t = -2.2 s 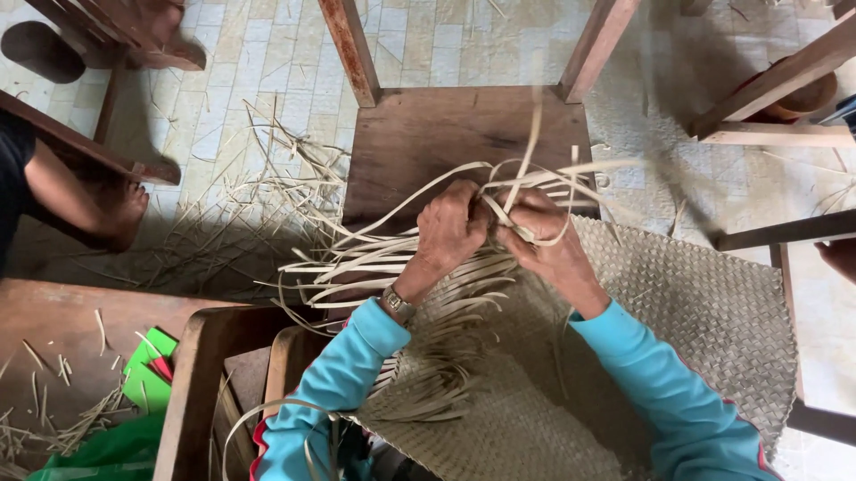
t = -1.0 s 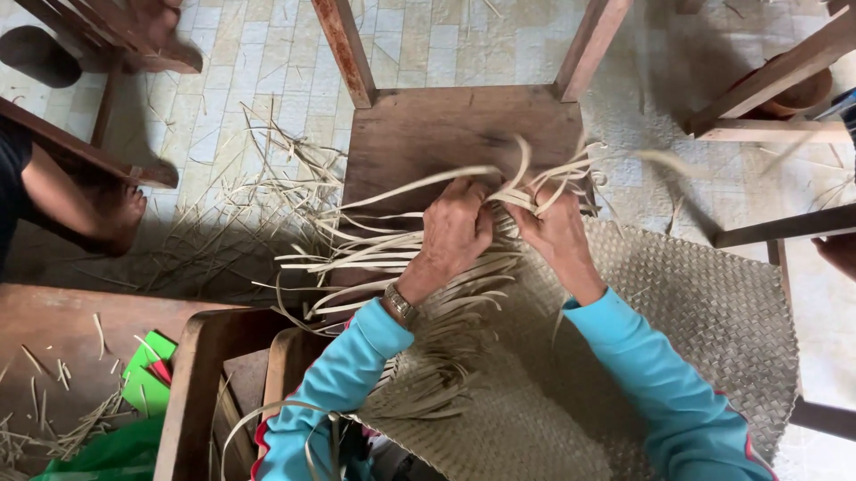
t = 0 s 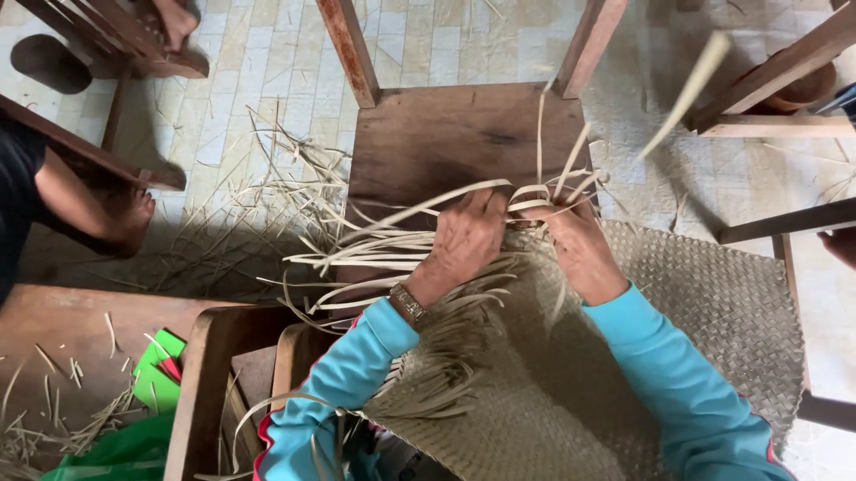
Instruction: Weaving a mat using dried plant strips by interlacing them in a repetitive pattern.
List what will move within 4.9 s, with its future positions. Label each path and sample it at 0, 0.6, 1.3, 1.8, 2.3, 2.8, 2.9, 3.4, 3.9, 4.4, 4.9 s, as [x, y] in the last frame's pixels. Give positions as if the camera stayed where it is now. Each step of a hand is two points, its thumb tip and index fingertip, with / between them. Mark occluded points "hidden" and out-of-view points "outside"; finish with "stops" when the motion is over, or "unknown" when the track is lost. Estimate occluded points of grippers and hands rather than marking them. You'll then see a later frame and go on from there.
woven straw mat with loose strip ends: [588, 351] [585, 348] [584, 342] [587, 345] [586, 342] [587, 332] [587, 328] stops
left hand: [501, 214]/[498, 213] [500, 212]/[493, 203] [497, 211]/[491, 203] [495, 212]/[503, 205] [485, 188]/[474, 193] [476, 190]/[463, 201] [476, 190]/[465, 203] [481, 193]/[469, 197] [481, 186]/[473, 196] [477, 179]/[465, 200] [457, 169]/[446, 198]
right hand: [529, 218]/[532, 204] [536, 190]/[538, 183] [520, 222]/[527, 216] [505, 237]/[510, 228] [734, 190]/[635, 241] [492, 187]/[487, 177] [490, 186]/[479, 177] [480, 169]/[486, 170] [484, 181]/[483, 177] [475, 181]/[474, 188] [476, 184]/[482, 190]

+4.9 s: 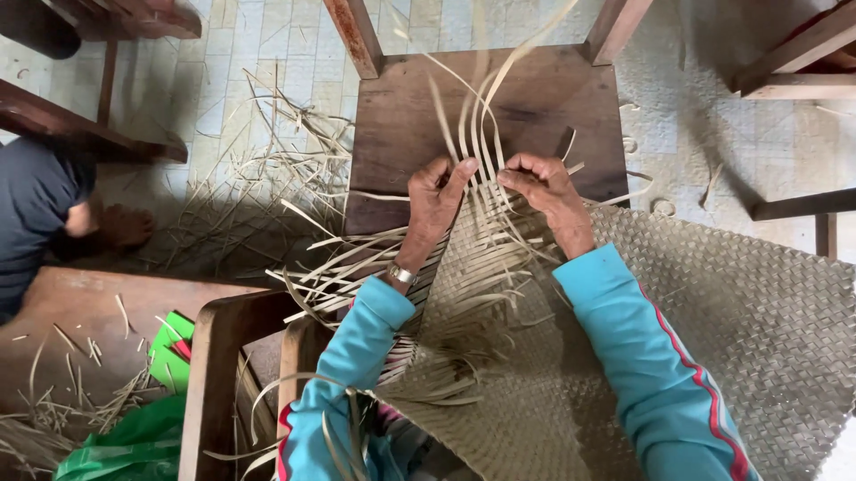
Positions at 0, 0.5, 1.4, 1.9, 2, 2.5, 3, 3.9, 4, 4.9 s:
left hand: [469, 157]/[457, 190] [492, 180]/[517, 160] [505, 124]/[513, 128] [492, 159]/[489, 171] [493, 170]/[487, 178] [486, 171]/[487, 180] [486, 171]/[484, 175] [491, 182]/[492, 191] [482, 186]/[493, 187] [365, 191]/[371, 184]
right hand: [490, 174]/[497, 181] [510, 196]/[506, 179] [496, 181]/[499, 181] [482, 179]/[487, 186] [508, 182]/[509, 185] [503, 178]/[497, 175] [503, 181]/[500, 177] [503, 175]/[503, 182] [504, 175]/[508, 182] [492, 182]/[489, 180]

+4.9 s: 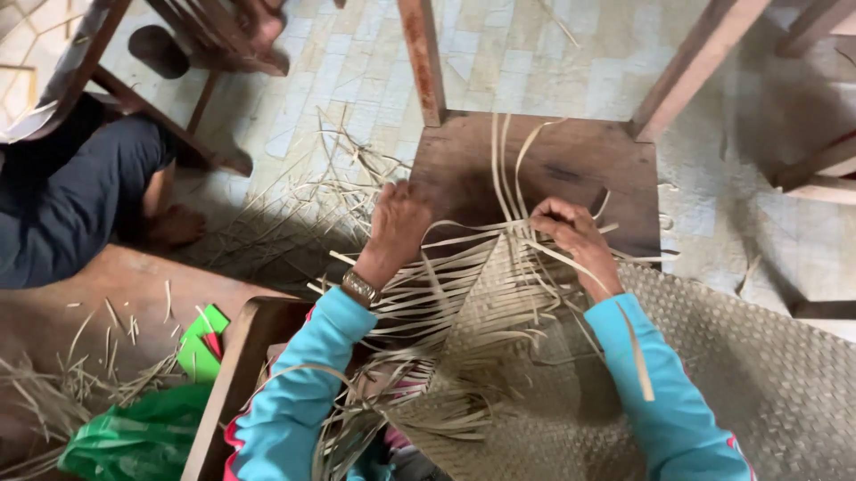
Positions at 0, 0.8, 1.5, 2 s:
woven straw mat with loose strip ends: [615, 378] [629, 389] [617, 382] [610, 372]
left hand: [417, 216]/[423, 211] [530, 223]/[515, 207] [521, 214]/[508, 226] [520, 221]/[511, 220]

